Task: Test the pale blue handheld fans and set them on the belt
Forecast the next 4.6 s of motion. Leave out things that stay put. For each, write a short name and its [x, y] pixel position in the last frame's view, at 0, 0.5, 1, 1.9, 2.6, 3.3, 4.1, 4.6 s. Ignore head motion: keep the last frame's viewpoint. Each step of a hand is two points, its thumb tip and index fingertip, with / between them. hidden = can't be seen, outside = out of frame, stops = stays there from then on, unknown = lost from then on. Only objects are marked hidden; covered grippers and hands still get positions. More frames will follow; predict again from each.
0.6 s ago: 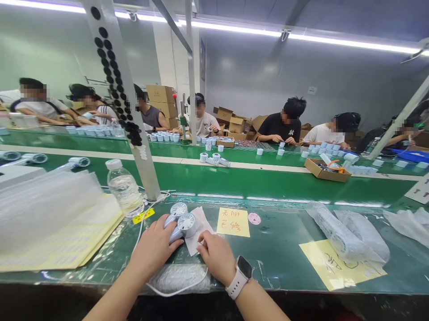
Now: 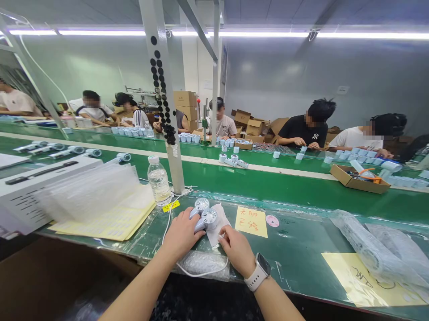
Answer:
pale blue handheld fan: [206, 218] [206, 221] [191, 217] [150, 249] [146, 250] [150, 252] [167, 252] [176, 252]
pale blue handheld fan: [200, 207] [199, 208] [194, 205] [164, 238] [165, 238] [168, 240] [225, 246] [214, 251]
white charging cable: [198, 276] [199, 276] [201, 278] outside outside outside [160, 276] [156, 249]
left hand: [200, 232]/[197, 220] [201, 234]/[197, 221] [198, 230]/[195, 218] [119, 257]/[168, 252] [117, 254]/[166, 253] [120, 257]/[169, 253] [173, 257]/[187, 242] [187, 280]/[191, 244]
right hand: [221, 240]/[219, 238] [221, 241]/[220, 237] [225, 236]/[223, 234] [172, 295]/[179, 316] [184, 283]/[190, 306] [185, 280]/[187, 307] [205, 287]/[210, 252] [212, 275]/[211, 254]

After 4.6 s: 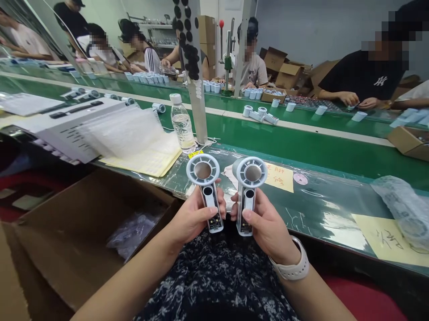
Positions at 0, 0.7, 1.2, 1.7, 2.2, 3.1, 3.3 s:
pale blue handheld fan: [206, 185] [207, 188] [207, 191] [211, 194] [209, 192] [220, 198] [223, 198]
pale blue handheld fan: [249, 189] [245, 190] [245, 197] [245, 196] [247, 192] [269, 175] [269, 175]
left hand: [220, 208]/[220, 182] [219, 212]/[220, 186] [217, 205]/[218, 189] [220, 205]/[223, 201] [218, 201]/[220, 199] [220, 205]/[223, 196] [224, 207]/[226, 197]
right hand: [245, 209]/[240, 193] [241, 208]/[237, 193] [242, 207]/[235, 200] [242, 206]/[235, 202] [244, 198]/[240, 193] [230, 210]/[239, 199] [232, 210]/[243, 199]

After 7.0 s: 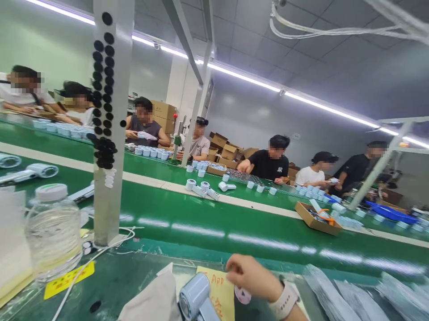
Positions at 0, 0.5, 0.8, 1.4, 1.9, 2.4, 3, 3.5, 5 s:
pale blue handheld fan: [199, 300] outside outside outside outside outside outside outside outside
right hand: [227, 281]/[225, 276] outside unknown

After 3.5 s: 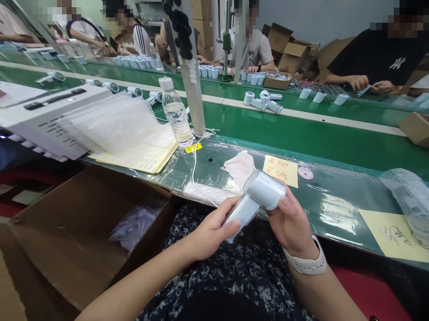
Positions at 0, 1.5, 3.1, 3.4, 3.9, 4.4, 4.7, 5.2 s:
pale blue handheld fan: [255, 201] [267, 208] [311, 156] [287, 166] [284, 162] [286, 160] [286, 160] [280, 164]
translucent plastic bag: hidden hidden [109, 131] [109, 131] [127, 124] [135, 123] [198, 155] [224, 171]
left hand: [243, 223]/[247, 200] [241, 253]/[230, 218] [223, 245]/[221, 237] [187, 180]/[191, 183] [167, 142]/[166, 143] [140, 127]/[135, 123] [212, 157]/[213, 156] [237, 186]/[243, 184]
right hand: [280, 194]/[265, 182] [282, 190]/[255, 192] [284, 164]/[290, 164] [267, 174]/[271, 176] [273, 169]/[276, 164] [274, 169]/[280, 160] [274, 173]/[282, 162] [266, 182]/[272, 169]

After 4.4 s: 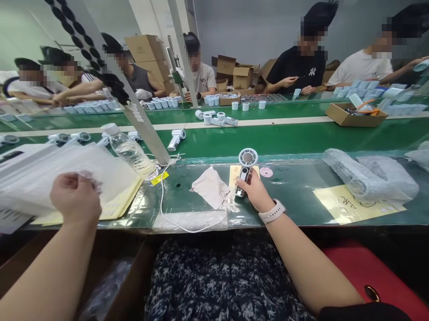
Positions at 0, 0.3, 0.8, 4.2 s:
pale blue handheld fan: [246, 168] [246, 168] [243, 172] [352, 170]
translucent plastic bag: [87, 174] [158, 188] [190, 196] [316, 184]
white wiping cloth: [211, 186] [211, 186] [211, 186] [288, 196]
left hand: [91, 178]/[82, 177] [173, 186]/[175, 185] [208, 205]/[215, 201] [146, 214]/[150, 203]
right hand: [236, 179]/[241, 169] [234, 184]/[241, 171] [228, 195]/[232, 181] [293, 196]/[294, 200]

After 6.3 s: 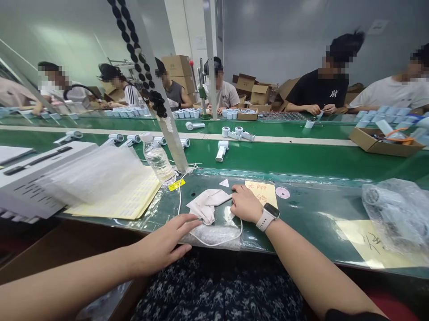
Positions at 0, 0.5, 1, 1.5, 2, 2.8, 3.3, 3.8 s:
white charging cable: [209, 245] [207, 234] [229, 222] [231, 219] [221, 224] [211, 251] [175, 295] outside
pale blue handheld fan: [222, 150] [222, 150] [215, 145] [195, 145] [185, 160] [138, 234] [150, 228] [142, 244]
pale blue handheld fan: [158, 142] [158, 142] [158, 142] [202, 132] [191, 150] [152, 215] [161, 217] [147, 241]
left hand: [186, 243]/[204, 225] [221, 167]/[219, 161] [215, 150]/[210, 146] [203, 148]/[191, 148] unknown
right hand: [233, 206]/[231, 207] [224, 195]/[222, 193] [223, 193]/[220, 193] [223, 191]/[220, 192] [225, 188]/[222, 189] [222, 211]/[220, 208] [175, 295]/[178, 305] outside

